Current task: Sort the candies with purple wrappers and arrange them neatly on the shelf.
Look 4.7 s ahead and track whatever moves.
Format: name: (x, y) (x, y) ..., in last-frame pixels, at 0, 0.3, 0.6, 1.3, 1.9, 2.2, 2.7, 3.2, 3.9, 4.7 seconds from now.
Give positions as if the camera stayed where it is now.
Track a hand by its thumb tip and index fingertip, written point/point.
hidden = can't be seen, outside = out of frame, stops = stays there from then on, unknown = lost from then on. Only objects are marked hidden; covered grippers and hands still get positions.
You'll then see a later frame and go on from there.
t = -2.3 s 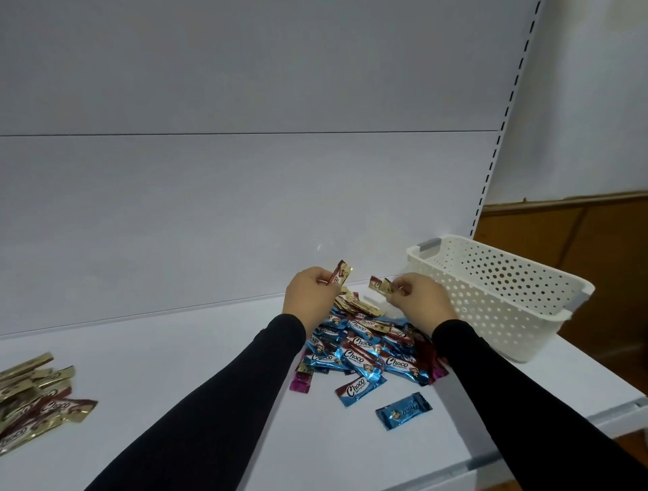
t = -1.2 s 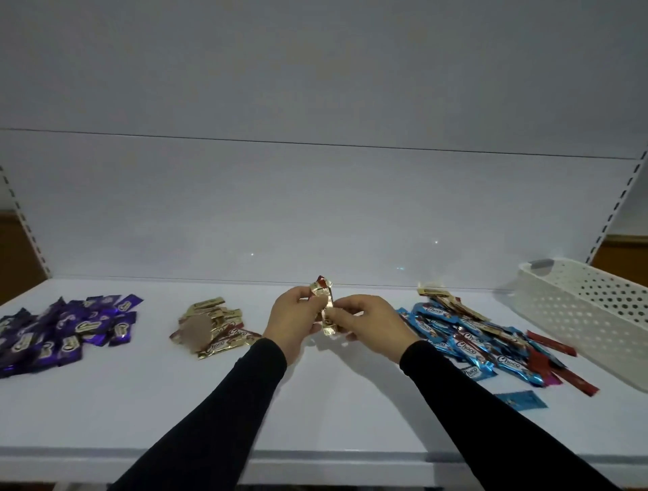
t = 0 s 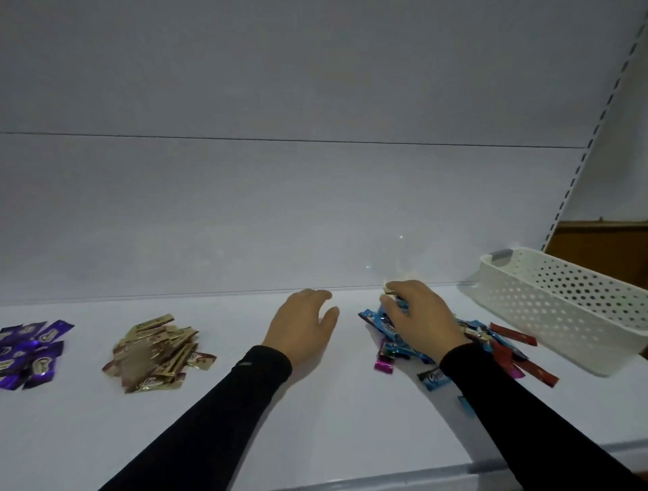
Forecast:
bunch of gold candy bars: hidden hidden hidden (408, 294) (403, 267) (415, 275) (390, 276) (387, 278) (395, 284) (373, 285)
left hand: (334, 304)/(329, 289) (393, 292)/(387, 281) (411, 288)/(402, 284) (400, 287)/(395, 292) (396, 276)/(401, 277) (416, 275)/(417, 273) (389, 273)/(389, 274) (386, 275)/(386, 276) (399, 273)/(397, 278) (374, 282)/(371, 280)
right hand: (384, 298)/(386, 286) (429, 297)/(438, 290) (432, 306)/(437, 303) (455, 291)/(448, 295) (438, 281)/(435, 279) (426, 278)/(428, 280) (414, 301)/(440, 307) (415, 300)/(424, 304) (394, 290)/(395, 278) (414, 294)/(424, 302)

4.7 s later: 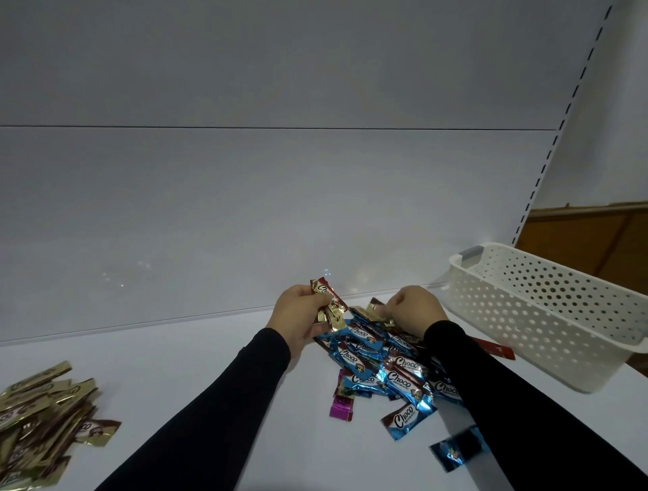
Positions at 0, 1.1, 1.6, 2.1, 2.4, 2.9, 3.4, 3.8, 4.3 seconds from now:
bunch of gold candy bars: (329, 302) (274, 308) (50, 370) (30, 404) hidden hidden hidden hidden hidden
gold candy bar: (378, 308) (327, 293) (161, 369) (117, 396) (133, 393) stops
left hand: (330, 298)/(327, 295) (274, 302)/(270, 293) (50, 366)/(43, 351) (34, 399)/(28, 365) (36, 397)/(38, 369) (229, 394)/(228, 365) (372, 393)/(364, 357) (390, 389)/(391, 364) (378, 350)/(382, 337)
right hand: (378, 306)/(390, 313) (319, 292)/(323, 288) (135, 380)/(142, 371) (103, 408)/(112, 386) (101, 413)/(119, 378) (307, 398)/(317, 358) (413, 396)/(420, 381) (441, 352)/(435, 341) (428, 345)/(426, 330)

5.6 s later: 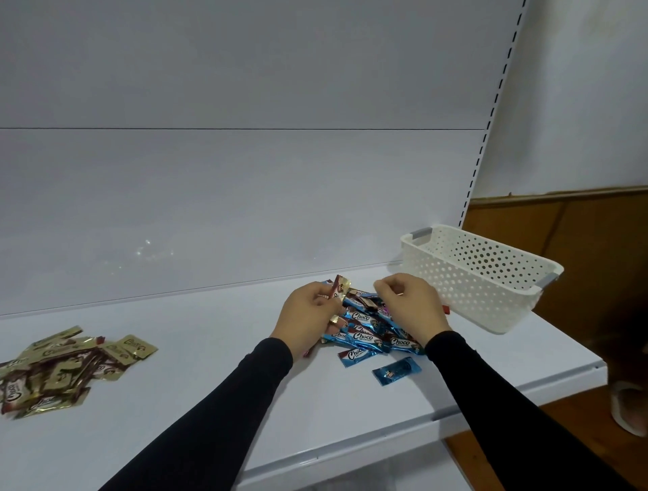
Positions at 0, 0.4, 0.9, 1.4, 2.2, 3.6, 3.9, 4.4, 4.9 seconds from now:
bunch of gold candy bars: (338, 292) (329, 295) (323, 290) (318, 288) (300, 281) (56, 335) (50, 353) hidden hidden
left hand: (337, 300)/(340, 296) (331, 304)/(332, 298) (323, 290)/(323, 287) (315, 284)/(312, 282) (294, 278)/(295, 276) (61, 339)/(61, 337) (50, 356)/(41, 347) (66, 384)/(46, 339) (76, 354)/(55, 323)
right hand: (378, 281)/(377, 289) (363, 302)/(374, 314) (368, 279)/(365, 298) (381, 272)/(379, 280) (347, 291)/(354, 289) (143, 349)/(152, 338) (113, 381)/(129, 346) (79, 381)/(96, 354) (94, 354)/(106, 344)

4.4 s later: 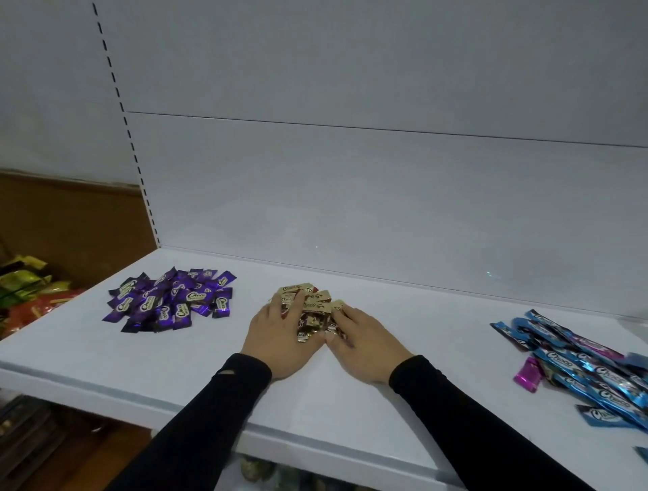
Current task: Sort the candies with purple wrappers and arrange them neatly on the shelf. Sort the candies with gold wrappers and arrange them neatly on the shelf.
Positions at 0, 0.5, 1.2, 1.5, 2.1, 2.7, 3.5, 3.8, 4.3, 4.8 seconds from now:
bunch of blue candy bars: hidden hidden hidden hidden (610, 413) (566, 384) (517, 360) (517, 358) (522, 363) (511, 362)
left hand: (325, 330)/(299, 288) (320, 308)/(299, 277) (437, 329)/(418, 301) (555, 385)/(538, 379) (601, 408)/(581, 400) (568, 375)/(561, 380) (517, 360)/(512, 349) (524, 349)/(515, 346) (516, 358)/(506, 343) (511, 349)/(502, 341)
right hand: (326, 330)/(329, 312) (328, 311)/(328, 306) (498, 346)/(498, 319) (609, 402)/(611, 394) outside/(637, 387) (568, 383)/(564, 366) (571, 372)/(565, 365) (547, 372)/(545, 364) (606, 400)/(609, 403) (576, 361)/(570, 366)

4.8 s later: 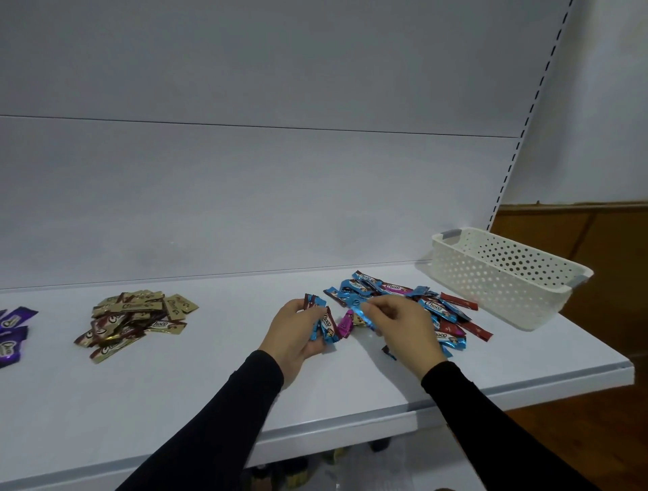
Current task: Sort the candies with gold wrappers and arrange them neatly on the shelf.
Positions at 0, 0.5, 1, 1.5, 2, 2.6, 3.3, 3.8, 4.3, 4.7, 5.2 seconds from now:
bunch of blue candy bars: (320, 318) (266, 311) (265, 302) (253, 299) stops
blue Choco candy bar: hidden hidden hidden hidden hidden (367, 294) (291, 286) (246, 305) (243, 316) stops
blue Choco candy bar: hidden hidden hidden hidden hidden (396, 295) (348, 284) (281, 309) stops
left hand: (325, 307)/(321, 303) (267, 305)/(265, 294) (262, 292)/(256, 301) (289, 293)/(282, 276) (371, 314)/(368, 299) (365, 296)/(364, 298) (285, 292)/(285, 297) (245, 306)/(241, 300) (322, 293)/(319, 281) (367, 300)/(367, 281) (354, 286)/(355, 284)
right hand: (363, 303)/(361, 308) (300, 311)/(296, 310) (282, 318)/(298, 327) (340, 309)/(340, 299) (400, 315)/(407, 315) (400, 293)/(401, 286) (358, 288)/(354, 283) (280, 308)/(285, 319) (370, 294)/(372, 284) (392, 310)/(396, 302) (399, 292)/(396, 300)

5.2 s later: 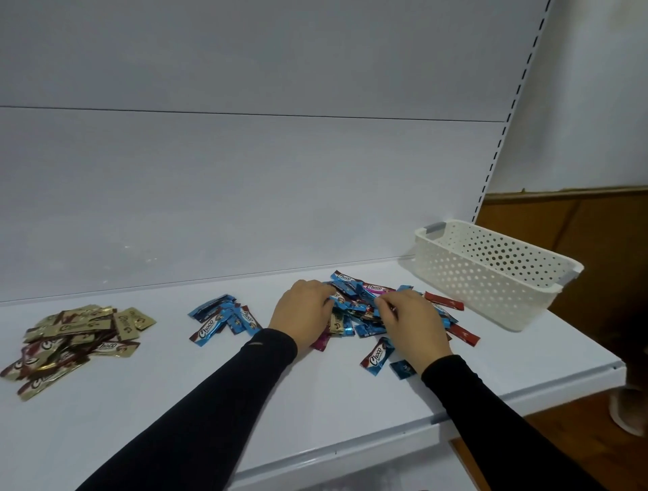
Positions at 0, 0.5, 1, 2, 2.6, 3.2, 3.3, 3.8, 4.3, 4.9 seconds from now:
blue Choco candy bar: (333, 299) (313, 287) (212, 314) (194, 330) (194, 330) hidden hidden hidden hidden hidden
blue Choco candy bar: (369, 297) (361, 295) (256, 311) (250, 316) stops
blue Choco candy bar: (378, 355) (378, 355) (378, 355) (380, 354) (290, 336) (207, 343) (206, 344) (200, 350) stops
small blue candy packet: (403, 368) (403, 368) (403, 368) (413, 373) (363, 351) (241, 340) stops
blue Choco candy bar: (423, 349) (423, 349) (423, 349) (423, 349) (423, 349) (423, 349) (423, 349) (422, 344) (422, 349) (396, 334)
blue Choco candy bar: hidden hidden hidden hidden hidden hidden hidden hidden (401, 313) (361, 293)
left hand: (330, 291)/(332, 288) (309, 284)/(317, 290) (205, 318)/(216, 322) (390, 359)/(369, 357) (276, 341)/(287, 352) (191, 332)/(193, 322) (201, 331)/(205, 322) (359, 328)/(358, 323) (400, 313)/(390, 307) (340, 293)/(344, 300)
right hand: (380, 296)/(377, 304) (371, 300)/(365, 312) (272, 314)/(273, 332) (409, 367)/(409, 348) (375, 348)/(371, 345) (257, 324)/(256, 322) (267, 320)/(268, 316) (409, 341)/(409, 330) (430, 349)/(428, 340) (403, 334)/(405, 334)

